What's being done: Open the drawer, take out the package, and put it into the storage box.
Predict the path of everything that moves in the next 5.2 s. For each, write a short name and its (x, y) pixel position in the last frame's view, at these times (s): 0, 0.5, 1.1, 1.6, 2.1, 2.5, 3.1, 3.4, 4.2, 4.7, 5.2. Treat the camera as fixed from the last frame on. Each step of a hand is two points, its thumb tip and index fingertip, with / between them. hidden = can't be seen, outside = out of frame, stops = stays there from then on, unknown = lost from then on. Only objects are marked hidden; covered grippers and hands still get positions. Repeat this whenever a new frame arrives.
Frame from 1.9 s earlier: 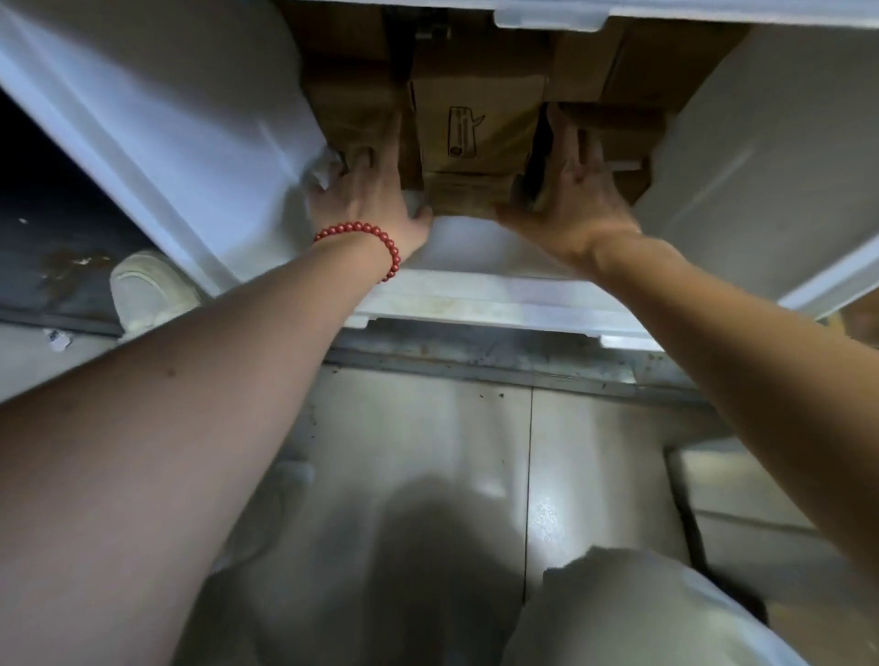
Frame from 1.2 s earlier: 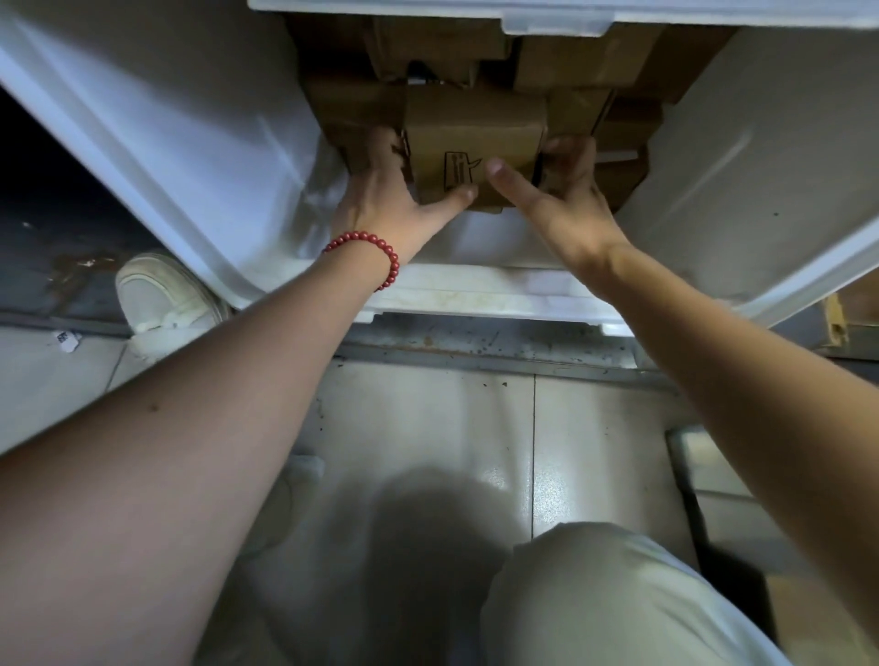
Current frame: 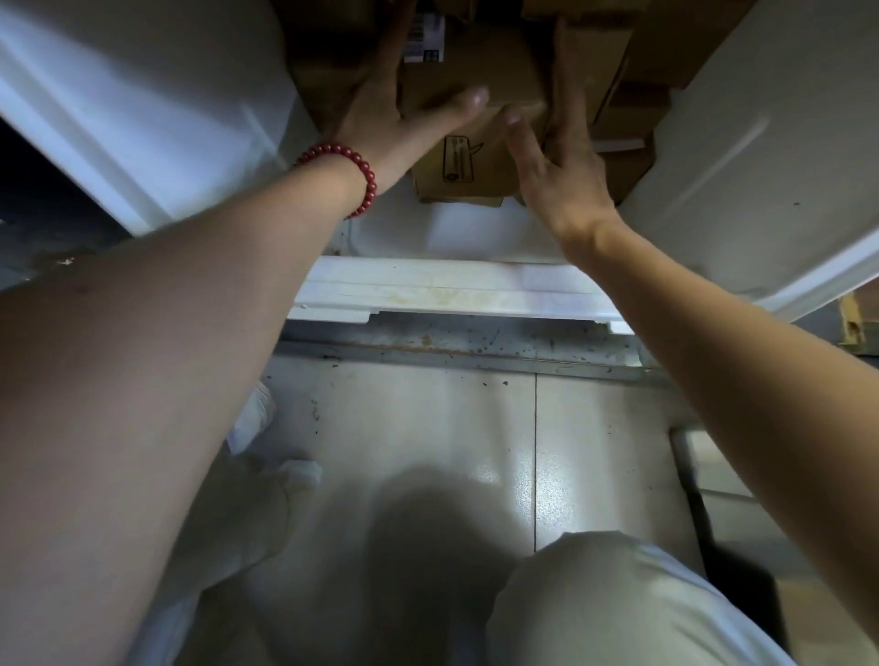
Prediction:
cardboard box with blue logo: (474, 110) (479, 150) (470, 214) (497, 346) outside hidden outside (756, 604) (815, 569) outside hidden
left hand: (476, 93)/(402, 10) (474, 105)/(381, 20) (476, 209)/(388, 109) (502, 356)/(384, 191) unknown
right hand: (510, 112)/(563, 39) (518, 144)/(580, 68) (528, 204)/(570, 139) (597, 332)/(603, 255) (595, 662)/(582, 474) unknown

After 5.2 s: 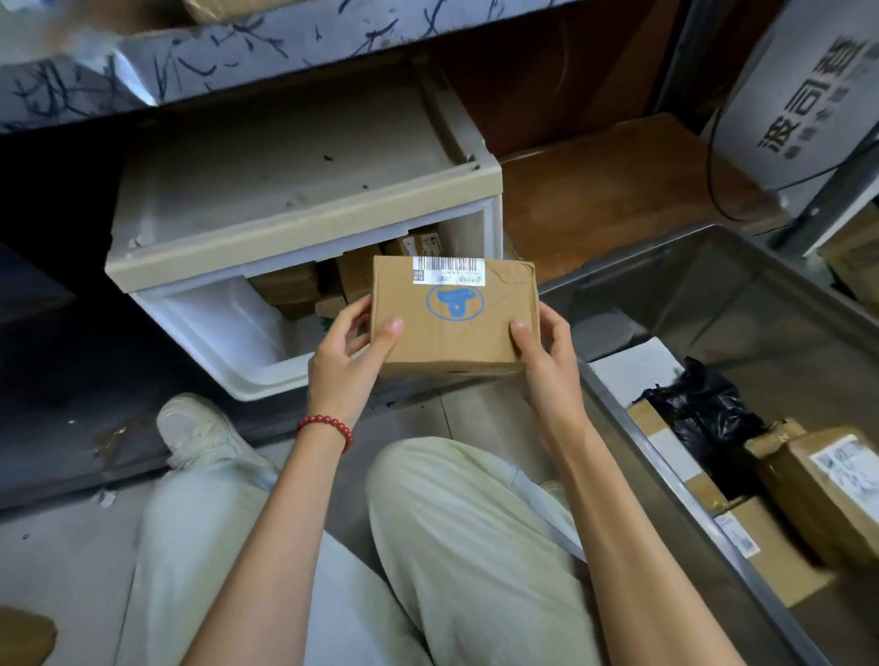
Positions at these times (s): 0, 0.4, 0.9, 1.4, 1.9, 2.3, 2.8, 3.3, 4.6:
cardboard box with blue logo: (455, 313) (684, 252) (810, 406) (756, 495) (764, 541) (750, 529) (768, 534) stops
small labeled box with green mark: (331, 310) (331, 310) (331, 310) (331, 310) (331, 310) (331, 310) (331, 310) (331, 310) (316, 301)
left hand: (398, 321)/(379, 297) (609, 241)/(584, 211) (766, 374)/(742, 323) (744, 459)/(722, 415) (734, 502)/(731, 464) (724, 448)/(727, 402) (519, 357)/(494, 323) (325, 397)/(294, 372) (322, 315)/(301, 285)
right hand: (513, 320)/(525, 301) (738, 283)/(756, 269) (843, 441)/outside (796, 494)/(810, 509) (785, 500)/(798, 525) (780, 505)/(790, 521) (610, 362)/(624, 346) (405, 372)/(418, 335) (367, 339)/(369, 298)

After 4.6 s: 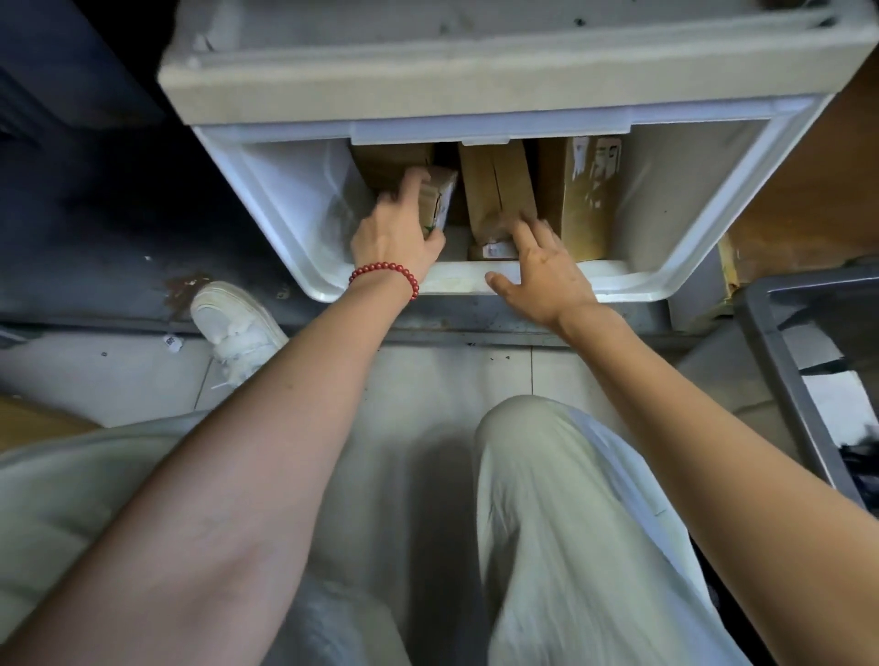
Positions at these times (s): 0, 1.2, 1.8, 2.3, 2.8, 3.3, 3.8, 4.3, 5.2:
small labeled box with green mark: (434, 200) (538, 328) (570, 317) (568, 325) (574, 366) outside outside outside hidden
left hand: (436, 223)/(420, 172) (451, 320)/(433, 316) (509, 369)/(464, 295) (515, 377)/(480, 303) (526, 367)/(493, 313) outside outside outside outside
right hand: (486, 273)/(503, 215) (563, 405)/(622, 306) (651, 352)/(641, 336) (618, 367)/(639, 330) (656, 356)/(670, 339) outside outside outside outside

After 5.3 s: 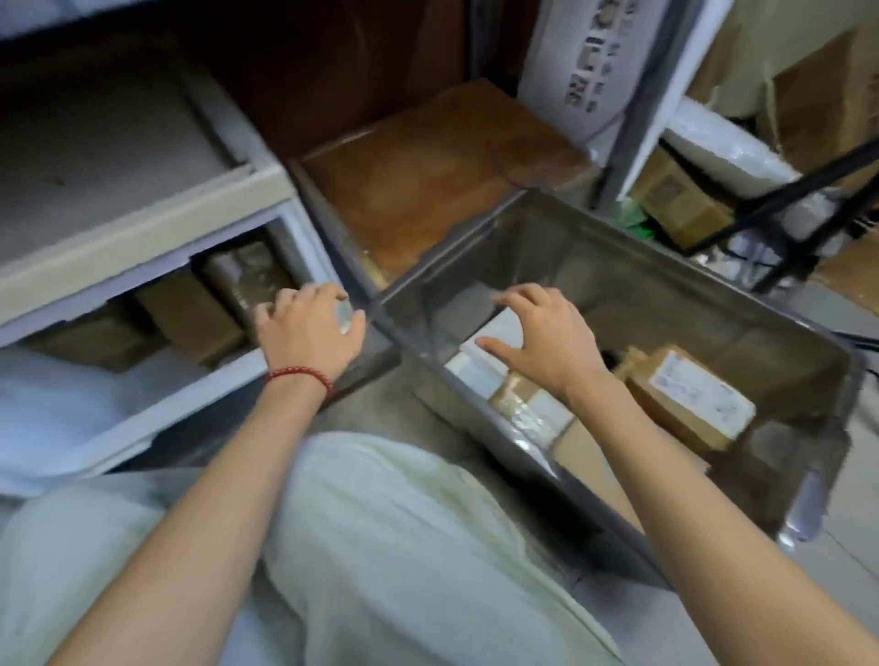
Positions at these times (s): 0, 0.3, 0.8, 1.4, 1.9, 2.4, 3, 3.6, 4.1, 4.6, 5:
taped box with check-marked label: (190, 316) (190, 316) (190, 316) (164, 326) (148, 365) (204, 395) (195, 395) (204, 406) (211, 395) (265, 357) (469, 292)
left hand: (359, 311)/(342, 299) (218, 382)/(197, 370) (200, 379)/(157, 359) (190, 347)/(123, 345) (160, 403)/(91, 356) (168, 459)/(114, 390) (82, 426)/(152, 425) (108, 430)/(83, 422) (120, 427)/(128, 404) (190, 385)/(197, 351) (420, 300)/(405, 277)
right hand: (476, 332)/(491, 288) (295, 356)/(305, 307) (220, 368)/(240, 328) (200, 378)/(199, 353) (215, 358)/(260, 323) (270, 384)/(276, 359) (250, 373)/(264, 339) (272, 381)/(276, 342) (270, 388)/(305, 345) (313, 347)/(337, 342) (510, 292)/(537, 281)

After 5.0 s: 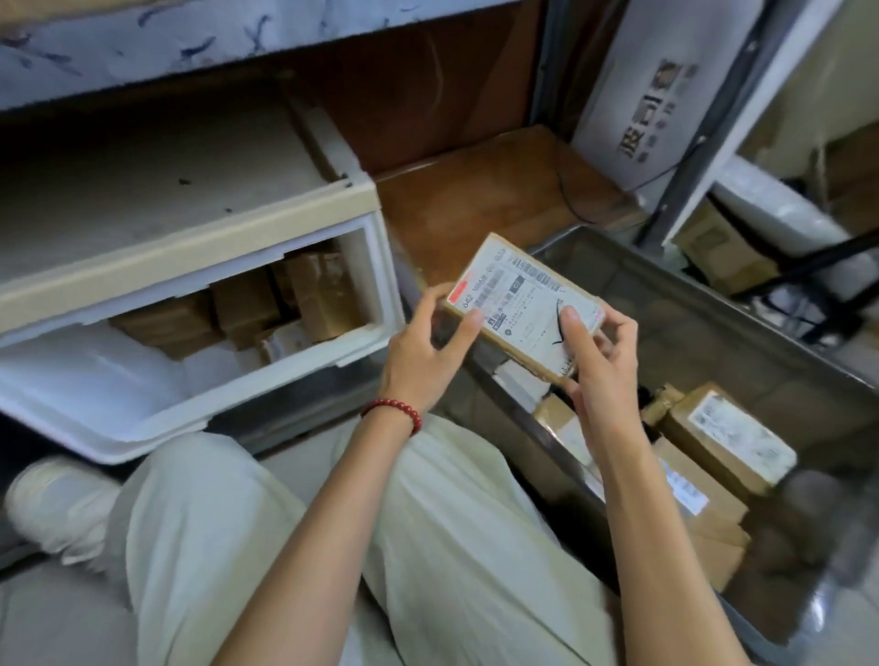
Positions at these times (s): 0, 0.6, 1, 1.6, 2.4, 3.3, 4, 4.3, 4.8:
taped box with check-marked label: (522, 308) (610, 348) (600, 374) (579, 426) hidden hidden hidden (581, 426) (581, 426)
flat box with label and torn stickers: (324, 293) (324, 293) (324, 293) (324, 293) (324, 293) (324, 293) (286, 300) (269, 324) (283, 376)
left hand: (479, 310)/(465, 290) (599, 337)/(576, 309) (604, 365)/(574, 336) (565, 427)/(577, 388) (467, 341)/(449, 315) (304, 342)/(277, 324) (285, 335)/(252, 312) (262, 362)/(238, 324) (259, 419)/(230, 345)
right hand: (563, 310)/(586, 304) (628, 369)/(633, 368) (609, 384)/(635, 367) (603, 423)/(610, 415) (523, 359)/(534, 336) (339, 329)/(339, 304) (325, 311)/(334, 286) (290, 301)/(315, 302) (323, 356)/(331, 359)

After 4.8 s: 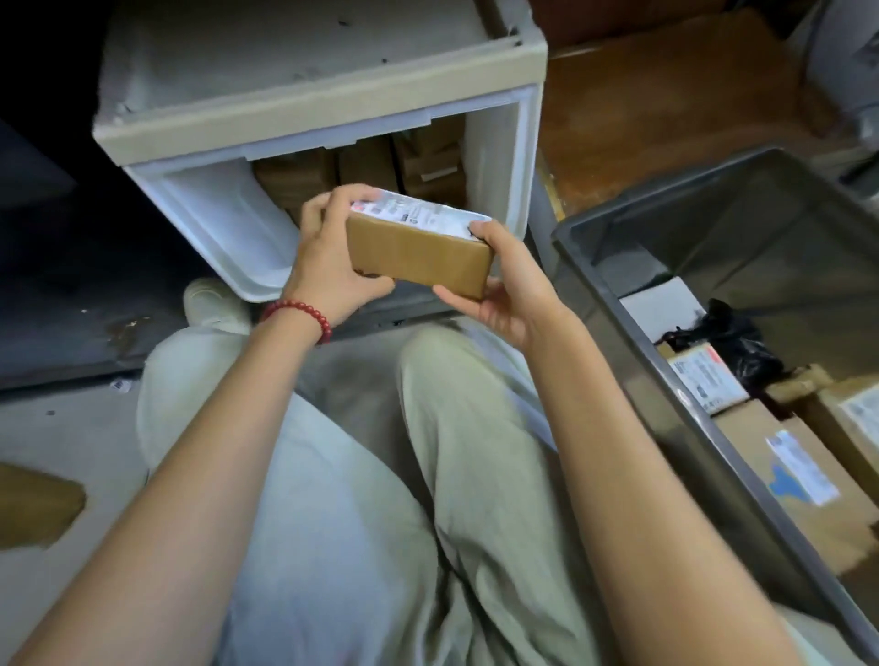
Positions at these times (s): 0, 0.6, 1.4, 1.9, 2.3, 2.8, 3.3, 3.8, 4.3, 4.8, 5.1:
flat box with label and torn stickers: (419, 243) (473, 240) (463, 265) (470, 275) (465, 275) (549, 247) (834, 279) outside outside outside outside
left hand: (389, 281)/(376, 201) (435, 252)/(395, 218) (456, 268)/(392, 224) (464, 267)/(378, 231) (463, 279)/(396, 216) (546, 250)/(491, 192) (828, 272)/(809, 197) outside outside (813, 343)/(830, 301) (701, 273)/(697, 235)
right hand: (462, 232)/(463, 240) (519, 249)/(527, 218) (523, 237)/(521, 232) (494, 260)/(530, 247) (503, 277)/(523, 238) (607, 247)/(627, 235) (841, 335)/outside outside outside outside (767, 320)/(807, 293)

